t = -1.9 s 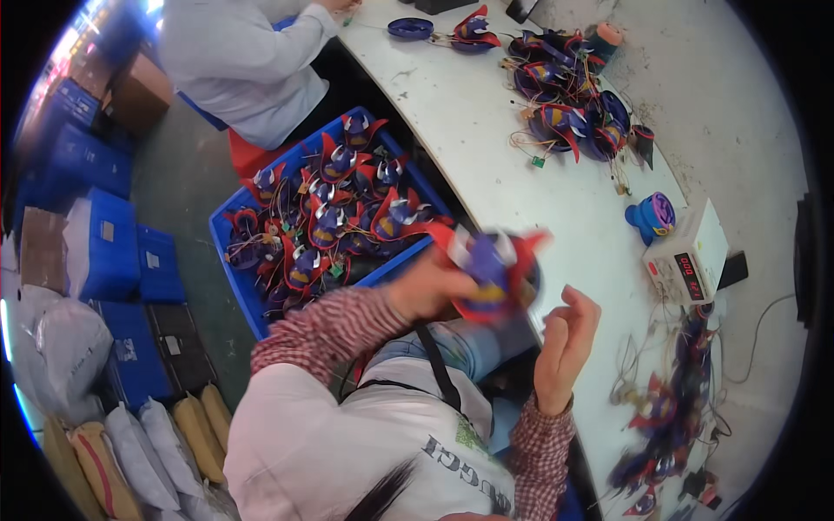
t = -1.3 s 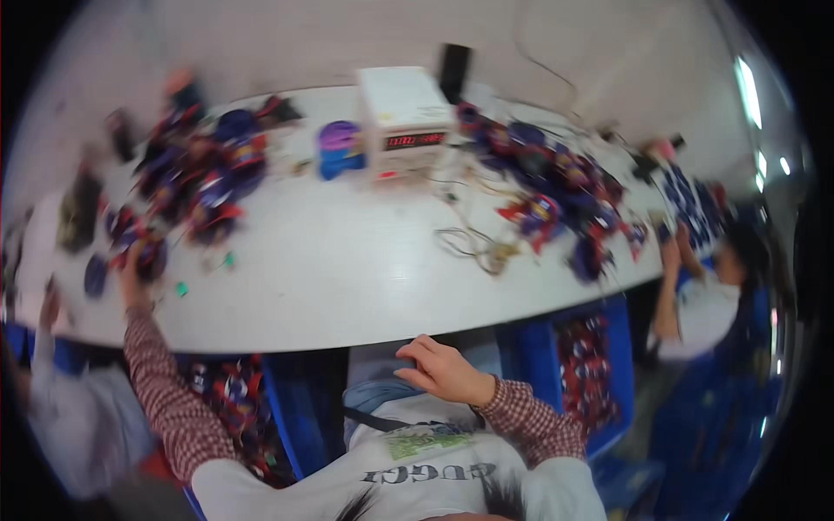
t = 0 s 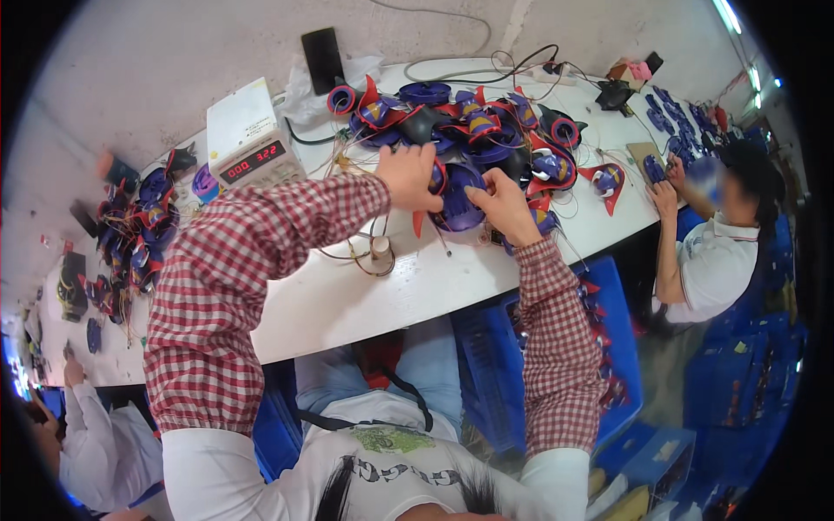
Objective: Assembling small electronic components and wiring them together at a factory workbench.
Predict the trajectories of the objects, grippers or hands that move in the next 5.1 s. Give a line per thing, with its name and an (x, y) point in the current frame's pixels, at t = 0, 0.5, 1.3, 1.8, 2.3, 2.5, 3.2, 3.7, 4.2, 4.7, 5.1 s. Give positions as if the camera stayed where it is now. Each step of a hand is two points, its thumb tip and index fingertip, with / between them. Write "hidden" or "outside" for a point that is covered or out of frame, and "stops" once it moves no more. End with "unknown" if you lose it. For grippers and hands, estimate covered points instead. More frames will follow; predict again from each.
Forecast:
purple toy head with red cape: (431, 182) (463, 11) (208, 289) (231, 311) (211, 363) (199, 362) (173, 339) (210, 303) (229, 328) stops
round purple toy base: (460, 198) (612, 127) (627, 118) (541, 110) (642, 98) (517, 153) (377, 306) (482, 302) (490, 319) (479, 302) (486, 331)
left hand: (433, 202)/(423, 158) (445, 65)/outside (226, 304)/(245, 231) (240, 312)/(235, 241) (230, 385)/(204, 308) (228, 387)/(200, 318) (184, 351)/(164, 303) (223, 305)/(206, 263) (430, 296)/(438, 283) (434, 291)/(442, 289) (418, 268)/(423, 269)
right hand: (475, 192)/(484, 189) (617, 154)/(614, 158) (633, 145)/(625, 149) (580, 120)/(578, 121) (644, 125)/(620, 115) (555, 174)/(542, 167) (415, 297)/(408, 286) (500, 311)/(496, 309) (515, 328)/(508, 327) (504, 309)/(500, 309) (512, 331)/(507, 333)

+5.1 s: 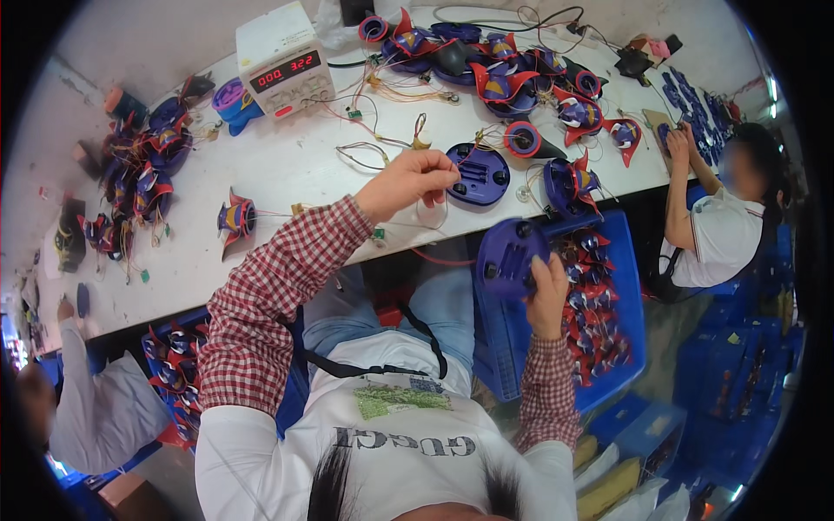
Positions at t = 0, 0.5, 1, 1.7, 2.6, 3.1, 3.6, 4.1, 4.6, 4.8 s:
round purple toy base: (512, 258) (491, 285) (498, 285) (507, 287) (526, 299) (518, 294) (505, 289) (584, 238) (586, 236) (572, 239)
round purple toy base: (477, 175) (477, 175) (483, 179) (474, 194) (423, 205) (338, 195) (269, 225) (244, 221) (234, 110) (243, 86)
left hand: (453, 180)/(457, 184) (431, 196)/(440, 192) (456, 188)/(463, 177) (475, 183)/(460, 177) (414, 198)/(404, 195) (328, 236)/(313, 207) (293, 262)/(259, 228) (269, 252)/(243, 236) (241, 167)/(215, 131) (240, 148)/(217, 111)
right hand: (538, 259)/(533, 261) (514, 285)/(511, 283) (519, 284)/(517, 279) (514, 277)/(485, 234) (513, 279)/(493, 252) (514, 286)/(487, 246) (486, 273)/(472, 259) (590, 226)/(562, 196) (591, 218)/(582, 204) (585, 216)/(579, 202)

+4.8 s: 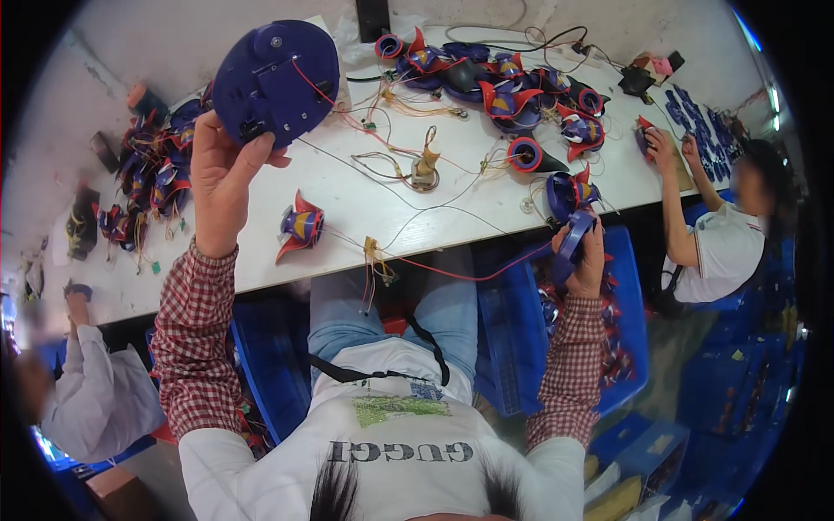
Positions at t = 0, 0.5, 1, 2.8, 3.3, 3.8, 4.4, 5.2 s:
round purple toy base: (572, 247) (593, 213) (614, 203) (548, 216) (524, 188) (544, 182) (539, 183) (524, 189)
round purple toy base: (276, 85) (272, 106) (294, 67) (306, 1) (280, 15) (260, 29) (210, 73) (260, 96)
toy head with black cape and red ring: (529, 155) (529, 155) (529, 155) (529, 155) (516, 151) (534, 140) (536, 124) (523, 136)
left hand: (264, 143)/(245, 108) (262, 161)/(245, 125) (279, 120)/(265, 82) (259, 59)/(255, 15) (240, 75)/(234, 33) (225, 82)/(218, 44) (190, 134)/(180, 98) (234, 163)/(218, 111)
right hand: (585, 225)/(579, 212) (601, 185)/(585, 175) (614, 173)/(589, 143) (550, 174)/(540, 159) (522, 164)/(524, 156) (546, 154)/(547, 148) (547, 150)/(553, 129) (532, 160)/(539, 139)

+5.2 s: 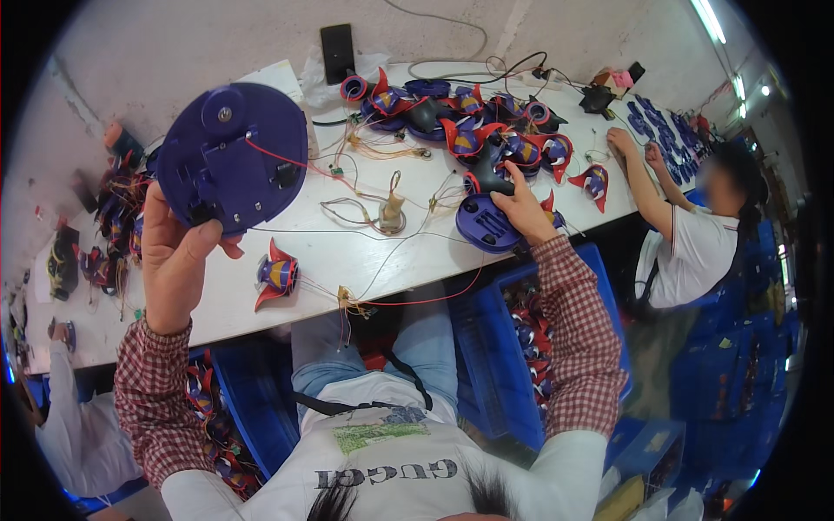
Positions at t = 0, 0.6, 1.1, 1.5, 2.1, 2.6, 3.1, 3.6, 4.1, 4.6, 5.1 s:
purple toy head with red cape: (276, 272) (276, 272) (317, 274) (366, 266) (666, 285) (648, 195) (638, 125) hidden hidden hidden hidden
round purple toy base: (490, 221) (598, 159) (606, 95) (628, 36) hidden (752, 89) (699, 57) (638, 65) (577, 114) (583, 136) (583, 136)
round purple toy base: (232, 158) (301, 18) outside outside hidden hidden hidden (605, 57) (583, 93) (577, 101) (577, 101)
toy head with black cape and red ring: (485, 172) (483, 207) (483, 207) (473, 214) (534, 226) (620, 173) (582, 117) (585, 124) (575, 113) (562, 100) (562, 100)
left hand: (212, 224)/(194, 172) (252, 58)/(259, 13) outside outside unknown
right hand: (496, 193)/(502, 171) (627, 143)/(612, 129) (648, 73)/(633, 50) (676, 23)/(660, 1) unknown

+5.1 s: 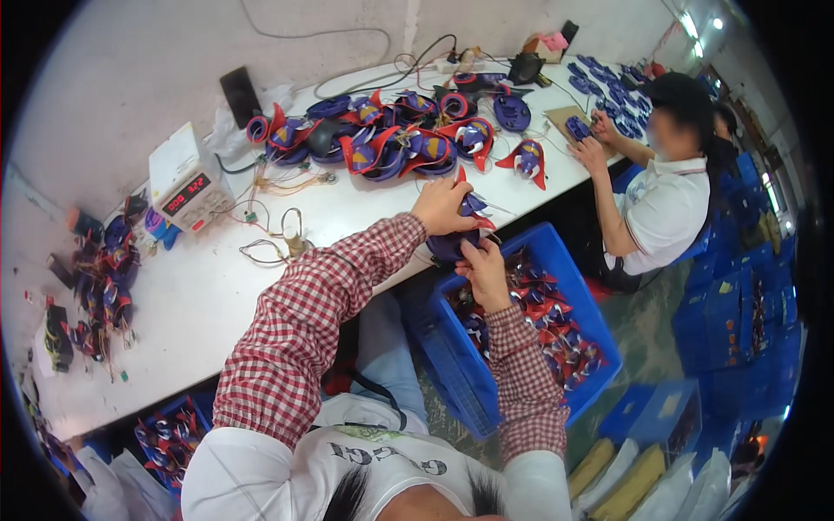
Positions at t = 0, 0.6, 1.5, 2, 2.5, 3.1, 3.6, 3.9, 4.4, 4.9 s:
purple toy head with red cape: (467, 206) (212, 320) (170, 296) (188, 323) (179, 318) stops
round purple toy base: (452, 242) (442, 334) (259, 269) (244, 276) (244, 276) (258, 272) (259, 276) (247, 282) (242, 273) (242, 273)
tape-wrapped test probe with wires: (298, 246) (298, 246) (301, 244) (303, 243) (300, 231) (236, 269) (242, 286) (234, 275) (238, 267) (238, 267)
small tan switch board with wires: hidden (306, 345) hidden hidden hidden hidden hidden hidden (225, 377) (245, 380)
left hand: (473, 228)/(468, 187) (210, 332)/(201, 271) (187, 304)/(159, 298) (205, 333)/(176, 318) (186, 352)/(166, 347) (235, 276)/(225, 268) (235, 281)/(228, 278) (230, 286)/(220, 275) (236, 416)/(228, 408) (259, 388)/(251, 377)
right hand: (468, 242)/(469, 241) (478, 312)/(466, 309) (242, 255)/(236, 246) (309, 245)/(316, 229) (302, 223)/(306, 219) (240, 271)/(241, 258) (245, 286)/(242, 276) (237, 279)/(238, 269) (291, 384)/(276, 365) (262, 383)/(252, 366)

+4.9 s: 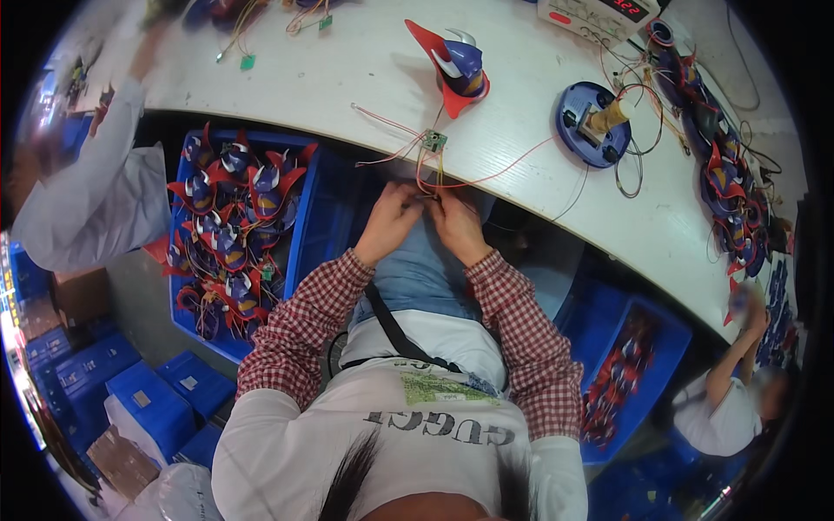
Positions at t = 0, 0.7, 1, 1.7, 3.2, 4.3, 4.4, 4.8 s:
small tan switch board with wires: (427, 194) (431, 241) (431, 248) (439, 252) (431, 222) (427, 216) (419, 220) (417, 218)
left hand: (420, 211)/(420, 191) (426, 226)/(428, 224) (432, 229)/(429, 219) (402, 129)/(415, 116) (391, 192)/(385, 169) (388, 168)/(381, 154) (407, 214)/(403, 216) (414, 218)/(410, 232)
right hand: (426, 207)/(434, 182) (460, 248)/(454, 234) (442, 251)/(440, 240) (438, 250)/(434, 245) (443, 216)/(435, 215) (440, 214)/(432, 210) (437, 214)/(428, 210) (433, 230)/(430, 216)

